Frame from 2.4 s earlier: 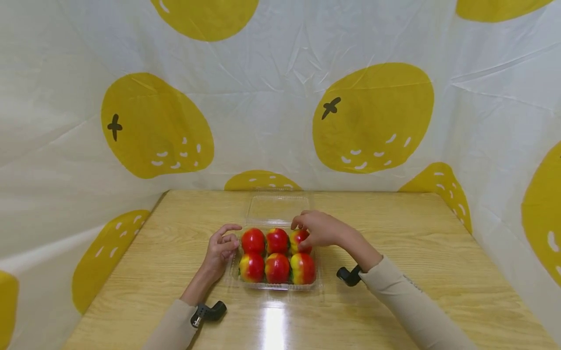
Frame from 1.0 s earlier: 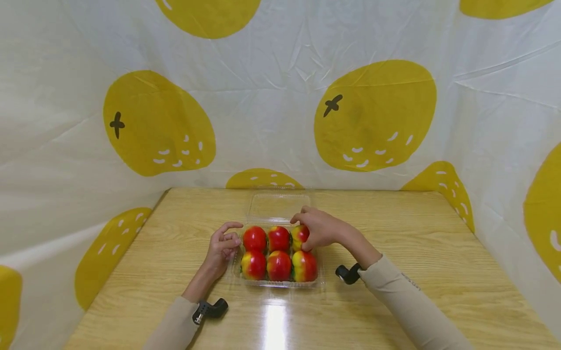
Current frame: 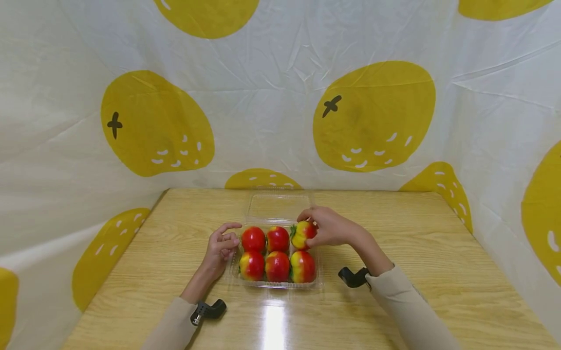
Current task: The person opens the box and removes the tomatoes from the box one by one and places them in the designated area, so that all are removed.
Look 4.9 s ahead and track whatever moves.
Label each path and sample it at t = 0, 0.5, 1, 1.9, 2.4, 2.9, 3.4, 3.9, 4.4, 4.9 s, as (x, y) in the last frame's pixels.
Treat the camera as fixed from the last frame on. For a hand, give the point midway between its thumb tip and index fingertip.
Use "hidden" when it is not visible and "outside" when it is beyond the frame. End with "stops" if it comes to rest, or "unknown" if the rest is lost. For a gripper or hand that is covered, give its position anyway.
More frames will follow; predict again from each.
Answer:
red and yellow tomato: (304, 234) (306, 231) (308, 230) (316, 228) (324, 224) (331, 220) (339, 216) (345, 214) (351, 211) (353, 212)
right hand: (309, 235) (310, 231) (315, 229) (323, 229) (332, 223) (339, 219) (347, 215) (354, 213) (361, 211) (363, 211)

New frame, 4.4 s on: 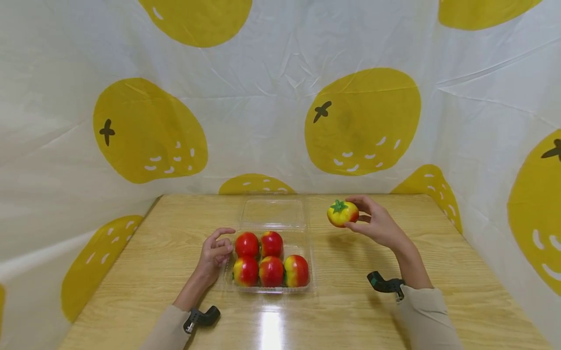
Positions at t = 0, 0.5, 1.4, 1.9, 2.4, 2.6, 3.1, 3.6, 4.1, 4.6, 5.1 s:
red and yellow tomato: (343, 214) (345, 215) (345, 218) (344, 219) (344, 221) (345, 222) (343, 223) stops
right hand: (352, 214) (354, 213) (355, 216) (355, 217) (354, 219) (353, 220) (352, 222) stops

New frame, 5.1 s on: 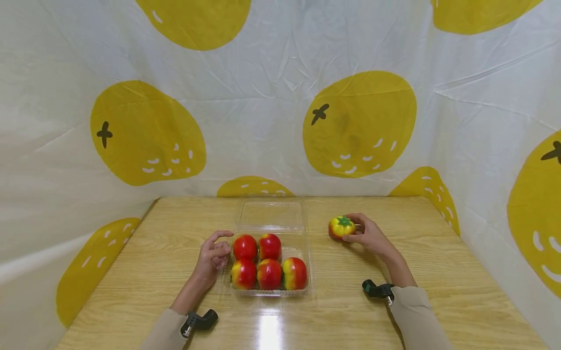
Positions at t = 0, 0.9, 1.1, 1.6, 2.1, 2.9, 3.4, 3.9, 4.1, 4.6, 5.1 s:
right hand: (351, 227) (351, 227) (351, 227) (351, 226) (353, 224) (354, 217) (347, 215) (329, 220) (322, 224) (306, 237) (293, 252)

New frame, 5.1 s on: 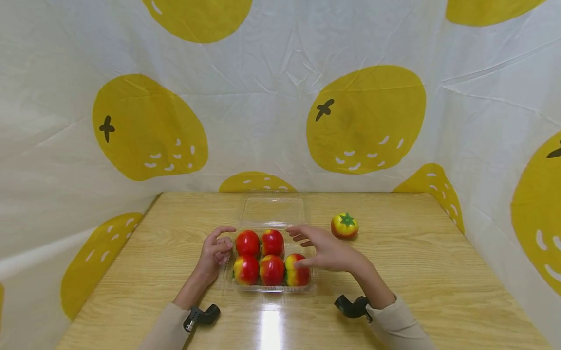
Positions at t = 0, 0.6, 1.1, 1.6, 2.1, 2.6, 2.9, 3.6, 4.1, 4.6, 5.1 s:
red and yellow tomato: (297, 269) (297, 269) (297, 270) (296, 269) (297, 266) (300, 259) (302, 254) (317, 239) (332, 228) (342, 223) (350, 220)
right hand: (296, 249) (295, 267) (296, 272) (296, 271) (297, 266) (298, 260) (301, 255) (319, 240) (337, 228) (348, 221) (357, 217)

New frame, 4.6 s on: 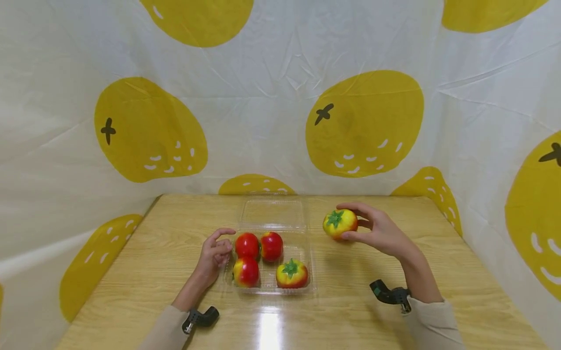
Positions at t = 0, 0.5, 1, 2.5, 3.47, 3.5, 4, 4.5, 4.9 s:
red and yellow tomato: (340, 225) (349, 221) (359, 216) (378, 213) (378, 220) (377, 220) (375, 226) stops
right hand: (346, 222) (355, 219) (366, 215) (389, 213) (387, 219) (387, 219) (385, 224) stops

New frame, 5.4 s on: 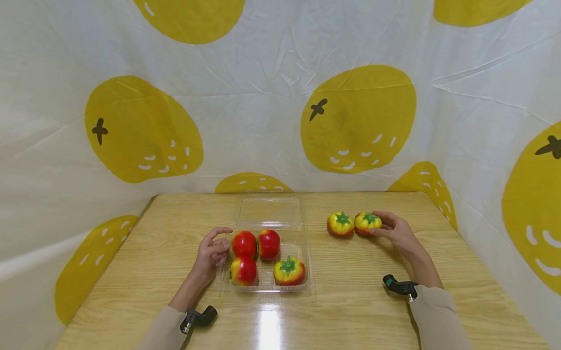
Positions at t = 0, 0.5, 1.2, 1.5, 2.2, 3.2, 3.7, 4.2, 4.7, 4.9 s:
right hand: (377, 221) (377, 222) (377, 222) (378, 222) (382, 216) (369, 205) (352, 210) (335, 217) (316, 228) (309, 233)

